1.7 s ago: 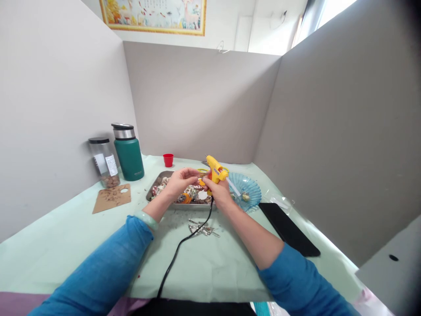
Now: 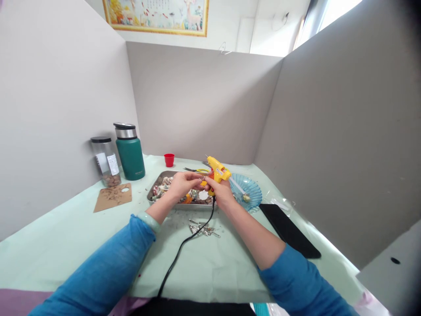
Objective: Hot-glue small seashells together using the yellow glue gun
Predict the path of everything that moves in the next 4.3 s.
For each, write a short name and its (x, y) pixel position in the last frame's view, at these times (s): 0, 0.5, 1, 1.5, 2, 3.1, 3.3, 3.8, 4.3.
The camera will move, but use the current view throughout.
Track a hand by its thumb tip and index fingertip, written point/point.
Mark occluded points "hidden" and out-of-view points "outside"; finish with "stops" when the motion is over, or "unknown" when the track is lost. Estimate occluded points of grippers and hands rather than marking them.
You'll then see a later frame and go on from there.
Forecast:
yellow hot glue gun: (218, 171) (217, 171) (216, 171) (215, 171) (215, 171) (217, 171) (216, 171) (215, 172) (209, 176)
tiny seashell: hidden hidden hidden hidden hidden (201, 181) (200, 180) (194, 174) (187, 172)
left hand: (205, 181)/(204, 178) (204, 182)/(201, 180) (204, 183)/(200, 181) (203, 183)/(200, 182) (203, 181)/(199, 181) (205, 182)/(201, 181) (203, 180)/(200, 181) (197, 176)/(191, 176) (191, 172)/(185, 172)
right hand: (205, 177)/(209, 174) (204, 178)/(208, 175) (203, 179)/(206, 175) (203, 180)/(206, 176) (202, 180)/(206, 175) (204, 179)/(207, 175) (203, 178)/(206, 176) (203, 176)/(203, 182) (199, 181)/(199, 190)

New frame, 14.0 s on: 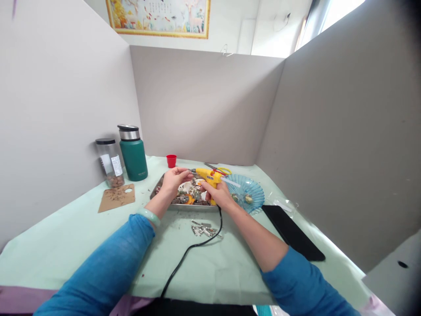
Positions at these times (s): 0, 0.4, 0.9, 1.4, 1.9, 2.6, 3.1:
yellow hot glue gun: (211, 176) (211, 176) (217, 173) (218, 172) (220, 172) (218, 173) (217, 173)
tiny seashell: (190, 172) (191, 173) (202, 179) hidden hidden hidden hidden
left hand: (191, 171)/(187, 171) (192, 170)/(188, 171) (202, 182)/(200, 181) (200, 181)/(200, 179) (196, 194)/(202, 192) (203, 187)/(202, 181) (206, 187)/(202, 183)
right hand: (202, 182)/(201, 190) (201, 183)/(201, 191) (206, 177)/(208, 178) stops

